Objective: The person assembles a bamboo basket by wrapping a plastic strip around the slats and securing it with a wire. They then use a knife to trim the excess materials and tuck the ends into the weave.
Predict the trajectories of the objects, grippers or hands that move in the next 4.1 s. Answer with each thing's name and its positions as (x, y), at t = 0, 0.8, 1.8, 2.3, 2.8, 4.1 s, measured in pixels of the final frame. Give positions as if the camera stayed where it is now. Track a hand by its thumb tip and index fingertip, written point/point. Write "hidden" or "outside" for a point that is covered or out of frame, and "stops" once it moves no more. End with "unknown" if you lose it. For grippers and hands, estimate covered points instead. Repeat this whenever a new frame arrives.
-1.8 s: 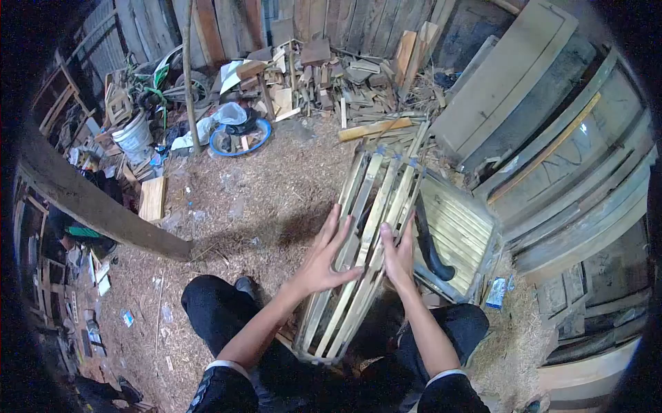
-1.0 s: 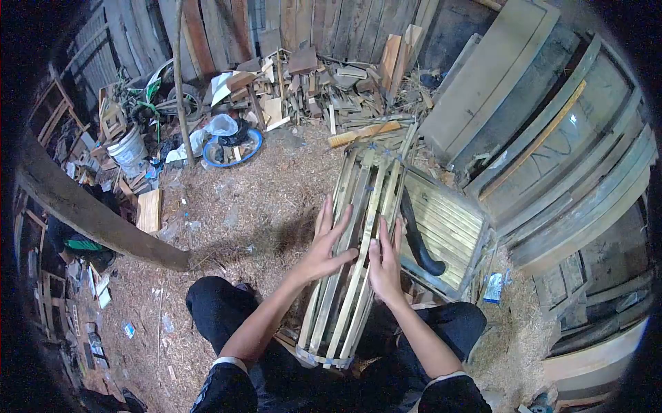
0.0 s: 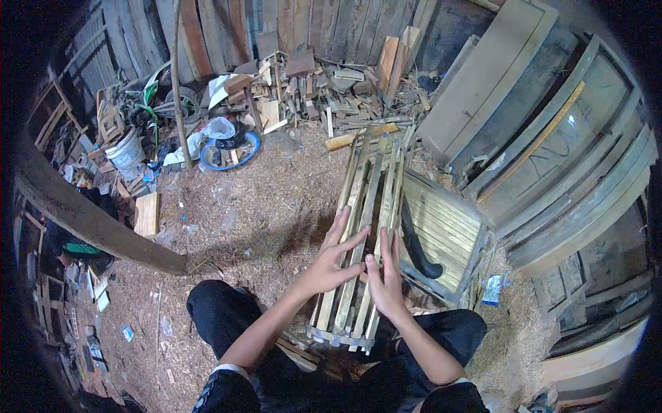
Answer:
bamboo slat basket: (364, 237) (366, 223) (364, 218) (374, 219) (372, 213) (294, 257)
left hand: (362, 267)/(369, 229) (358, 272)/(353, 223) (345, 262)/(339, 228) (347, 298)/(360, 272) (337, 285)/(347, 266) (282, 300)/(280, 270)
right hand: (367, 257)/(384, 229) (377, 219)/(389, 199) (360, 243)/(381, 215) (376, 241)/(395, 218) (366, 288)/(354, 274) (311, 242)/(310, 214)

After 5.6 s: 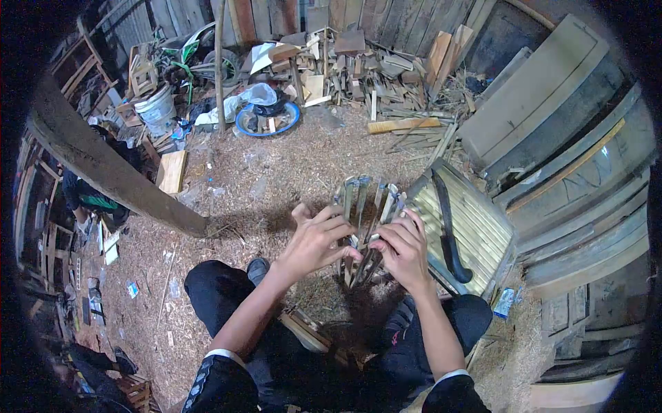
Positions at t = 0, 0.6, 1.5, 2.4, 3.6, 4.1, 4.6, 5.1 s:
left hand: (356, 255)/(353, 232) (357, 262)/(356, 234) (353, 252)/(354, 229) (339, 238)/(344, 223) (353, 260)/(351, 235) (359, 250)/(355, 227) stops
right hand: (372, 243)/(378, 233) (373, 241)/(377, 234) (366, 245)/(369, 235) (353, 236)/(360, 224) (363, 251)/(368, 238) (365, 244)/(370, 233) (366, 254)/(368, 229) (369, 250)/(369, 229)

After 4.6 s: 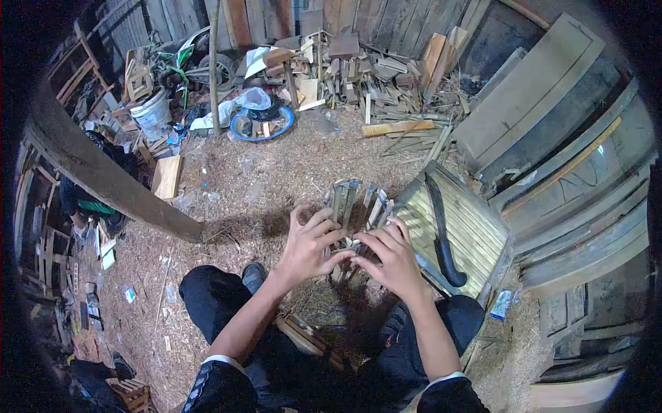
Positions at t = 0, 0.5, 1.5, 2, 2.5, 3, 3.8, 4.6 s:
bamboo slat basket: (355, 223) (354, 222) (346, 209) (348, 210) (351, 211) (352, 212) (346, 208) (352, 181)
left hand: (350, 255)/(344, 233) (348, 254)/(346, 232) (336, 240)/(334, 223) (339, 239)/(338, 220) (342, 238)/(341, 221) (342, 234)/(344, 218) (336, 235)/(340, 216) (346, 204)/(347, 187)
right hand: (357, 259)/(358, 234) (360, 256)/(360, 234) (352, 243)/(350, 223) (357, 241)/(354, 221) (358, 240)/(356, 219) (362, 235)/(359, 216) (359, 237)/(358, 217) (361, 207)/(361, 187)

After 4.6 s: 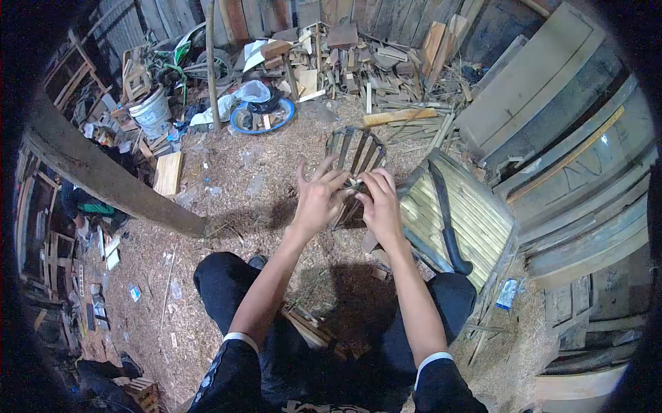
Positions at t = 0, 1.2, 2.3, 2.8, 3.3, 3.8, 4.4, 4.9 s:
bamboo slat basket: (354, 170) (365, 181) stops
bunch of grey-blue plastic strips: hidden hidden hidden (369, 323) (369, 323) (369, 323) (380, 293) (405, 286)
left hand: (348, 193)/(348, 175) (378, 232)/(384, 203) (375, 244)/(382, 209) (406, 286)/(427, 266) (396, 301)/(408, 283) (369, 316)/(377, 293) (366, 297)/(376, 284) (384, 288)/(403, 265)
right hand: (363, 196)/(363, 175) (400, 226)/(400, 204) (392, 232)/(396, 198) (428, 279)/(442, 258) (421, 305)/(428, 294) (371, 323)/(372, 310) (385, 297)/(388, 287) (417, 285)/(416, 270)

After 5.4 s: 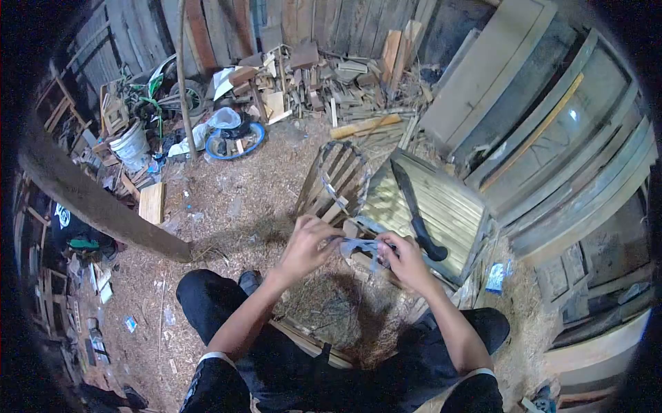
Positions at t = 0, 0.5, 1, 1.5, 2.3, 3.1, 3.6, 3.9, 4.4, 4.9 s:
bunch of grey-blue plastic strips: (361, 247) (356, 230) (362, 224) (360, 224) (389, 225) (378, 224) (408, 217) (402, 213) (355, 238) (368, 229)
left hand: (339, 242)/(342, 236) (328, 226)/(329, 220) (327, 223)/(328, 219) (333, 223)/(335, 219) (346, 245)/(349, 232) (361, 249)/(361, 230) (363, 260)/(365, 254) (364, 261)/(367, 257) (354, 237)/(352, 229) (362, 241)/(358, 240)
right hand: (379, 243)/(378, 239) (399, 243)/(401, 244) (395, 242)/(397, 238) (392, 239)/(396, 221) (401, 234)/(400, 236) (388, 232)/(387, 236) (404, 223)/(398, 230) (401, 220)/(396, 225) (358, 244)/(354, 245) (378, 231)/(374, 235)

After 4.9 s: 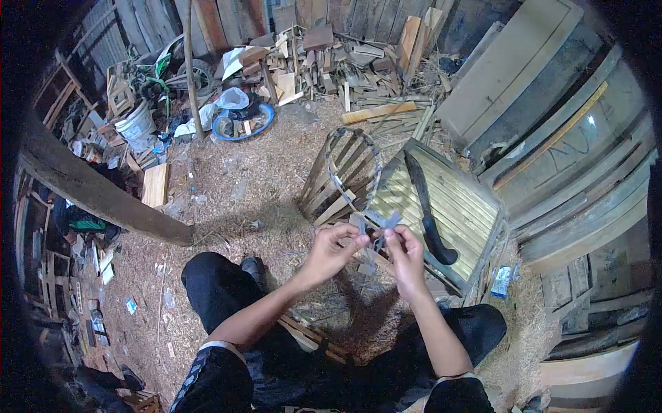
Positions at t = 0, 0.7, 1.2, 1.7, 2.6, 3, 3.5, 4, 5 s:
bunch of grey-blue plastic strips: (375, 229) (374, 244) (377, 246) (346, 247) (320, 269) (320, 269) hidden hidden hidden
thin plastic strip: hidden hidden hidden hidden hidden hidden (297, 251) (305, 258) (358, 276)
left hand: (368, 242)/(364, 239) (353, 230)/(352, 234) (365, 265)/(363, 258) (339, 252)/(340, 242) (306, 258)/(307, 246) (301, 251)/(302, 245) (307, 279)/(306, 268) (301, 271)/(301, 258) (353, 283)/(353, 274)
right hand: (387, 231)/(382, 234) (395, 222)/(393, 227) (388, 233)/(387, 236) (353, 257)/(353, 238) (340, 273)/(335, 265) (346, 278)/(342, 267) (334, 277)/(331, 266) (325, 269)/(318, 261) (371, 276)/(372, 270)

